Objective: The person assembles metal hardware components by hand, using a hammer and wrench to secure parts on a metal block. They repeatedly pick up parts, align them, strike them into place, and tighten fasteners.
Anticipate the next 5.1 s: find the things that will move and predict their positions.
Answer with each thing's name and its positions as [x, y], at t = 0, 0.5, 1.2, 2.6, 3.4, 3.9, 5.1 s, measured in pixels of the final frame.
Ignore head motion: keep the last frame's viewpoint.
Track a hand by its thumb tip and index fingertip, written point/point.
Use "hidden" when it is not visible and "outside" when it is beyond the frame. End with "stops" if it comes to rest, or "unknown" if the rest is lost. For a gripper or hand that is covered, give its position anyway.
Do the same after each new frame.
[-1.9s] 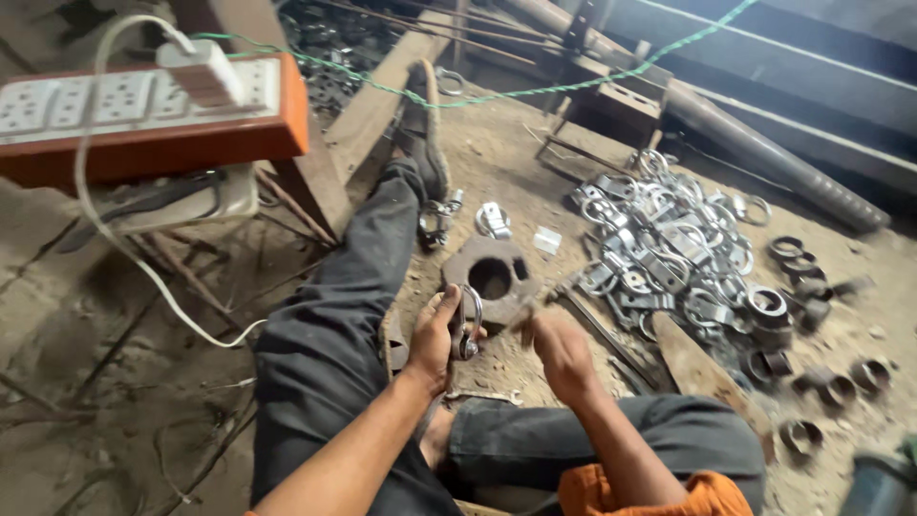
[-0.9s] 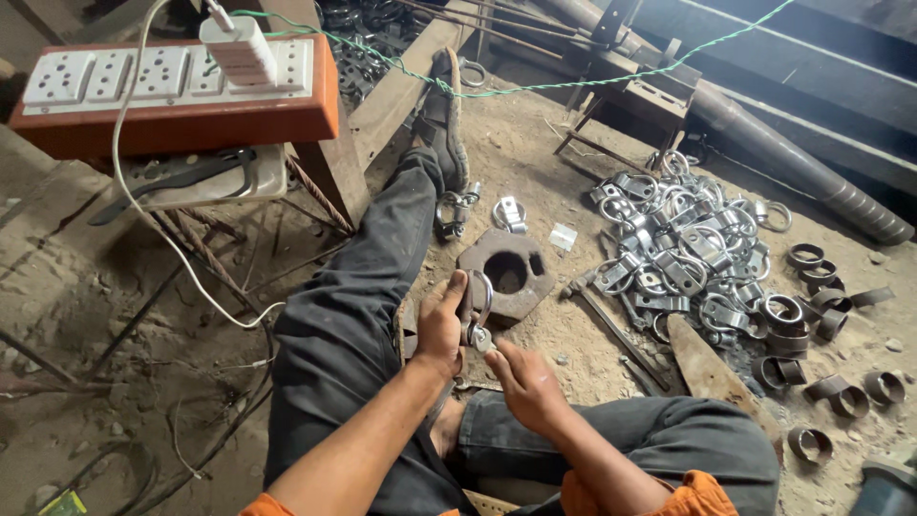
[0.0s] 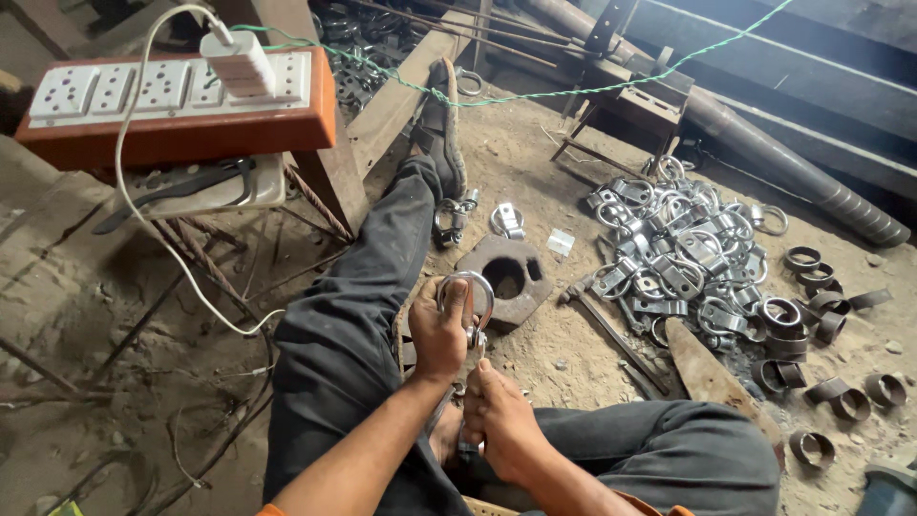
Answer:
steel ring with bolted bracket: [467, 312] [470, 323] [565, 346] [529, 323] [522, 318] [532, 314] [518, 340]
small open-ended steel wrench: [479, 365] [534, 330] [609, 316] [882, 427] [805, 371] [541, 361] [602, 327]
left hand: [463, 281]/[465, 298] [447, 281]/[461, 300] [570, 330]/[571, 333] [509, 307]/[493, 311] [506, 310]/[497, 311] [510, 309]/[497, 310] [469, 294]/[482, 322]
right hand: [485, 364]/[478, 392] [509, 335]/[501, 344] [585, 322]/[574, 330] [773, 381]/[752, 357] [713, 391]/[674, 378] [616, 383]/[621, 375] [581, 352]/[564, 360]

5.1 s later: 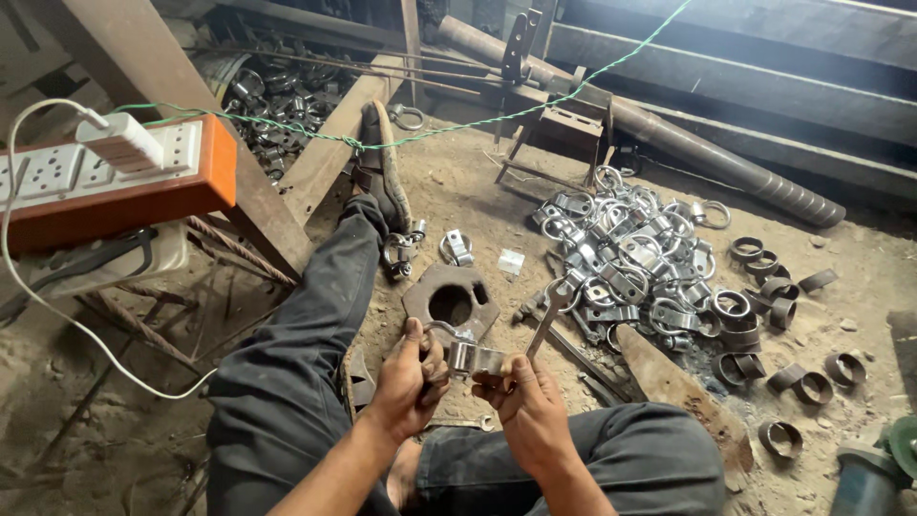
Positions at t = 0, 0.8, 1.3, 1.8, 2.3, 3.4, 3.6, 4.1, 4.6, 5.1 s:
steel ring with bolted bracket: [463, 357] [473, 342] [484, 353] [476, 358] [470, 356] [499, 357] [481, 357] [454, 347] [455, 325] [461, 334]
small open-ended steel wrench: [542, 333] [537, 324] [543, 320] [539, 332] [518, 328] [582, 317] [538, 341] [498, 349] [485, 358] [486, 365]
left hand: [410, 319]/[425, 345] [467, 338]/[441, 335] [443, 322]/[454, 338] [433, 327]/[446, 354] [437, 334]/[450, 355] [498, 367]/[476, 352] [462, 341]/[454, 355] [429, 323]/[427, 345] [449, 342]/[427, 359] [454, 344]/[433, 358]
right hand: [525, 359]/[509, 370] [525, 357]/[513, 363] [539, 354]/[526, 352] [534, 357]/[521, 360] [514, 359]/[500, 364] [554, 352]/[537, 355] [536, 358]/[523, 357] [519, 368]/[514, 353] [494, 381]/[488, 373] [492, 379]/[493, 375]

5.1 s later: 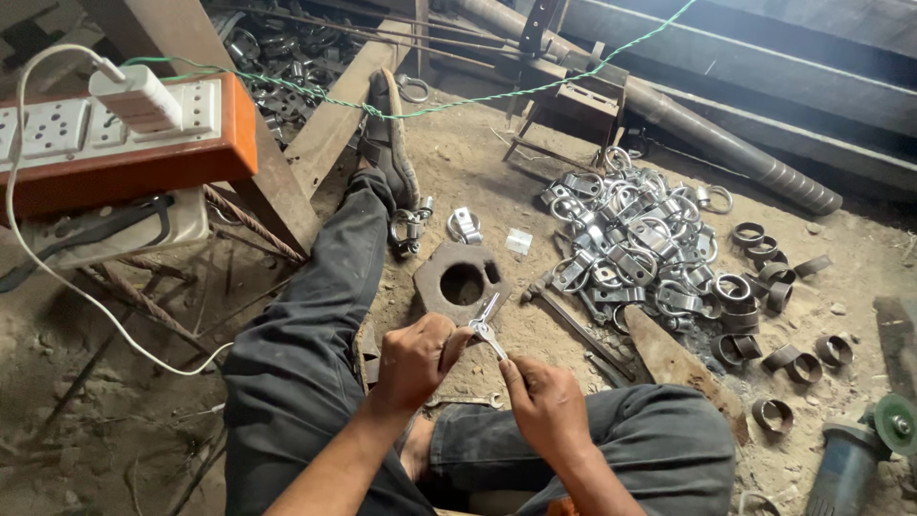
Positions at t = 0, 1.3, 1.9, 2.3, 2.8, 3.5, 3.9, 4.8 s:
steel ring with bolted bracket: [477, 318] [465, 348] [459, 352] [465, 349] [492, 339] [495, 347] [470, 342] [457, 325]
small open-ended steel wrench: [497, 350] [563, 323] [525, 338] [524, 341] [563, 333] [556, 337] [508, 379] [488, 370]
left hand: [471, 328]/[447, 341] [435, 301]/[444, 331] [433, 305]/[445, 328] [443, 314]/[456, 333] [488, 340]/[486, 334] [465, 317]/[482, 344] [446, 314]/[487, 325] [429, 298]/[474, 295]
right hand: [504, 363]/[504, 360] [547, 334]/[534, 338] [511, 354]/[507, 365] [504, 346]/[507, 353] [535, 334]/[542, 343] [530, 340]/[545, 351] [489, 381]/[508, 377] [500, 376]/[497, 378]

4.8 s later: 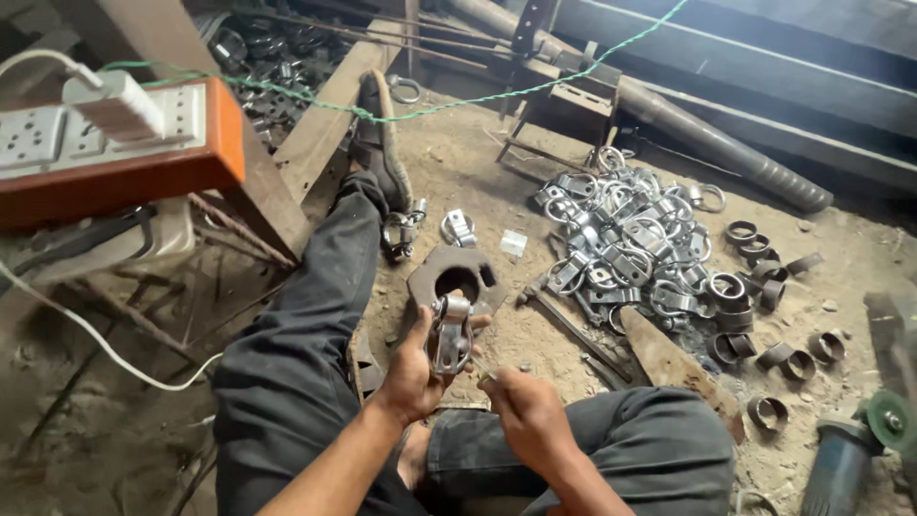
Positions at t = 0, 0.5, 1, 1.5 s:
steel ring with bolted bracket: [451, 333] [462, 334] [492, 348] [475, 349]
small open-ended steel wrench: [484, 377] [509, 378] [583, 347] [587, 354]
left hand: [422, 306]/[468, 302] [443, 327]/[467, 292] [476, 347]/[482, 306] [445, 331]/[472, 301]
right hand: [496, 383]/[493, 385] [511, 371]/[483, 372] [591, 337]/[574, 341] [573, 357]/[558, 360]

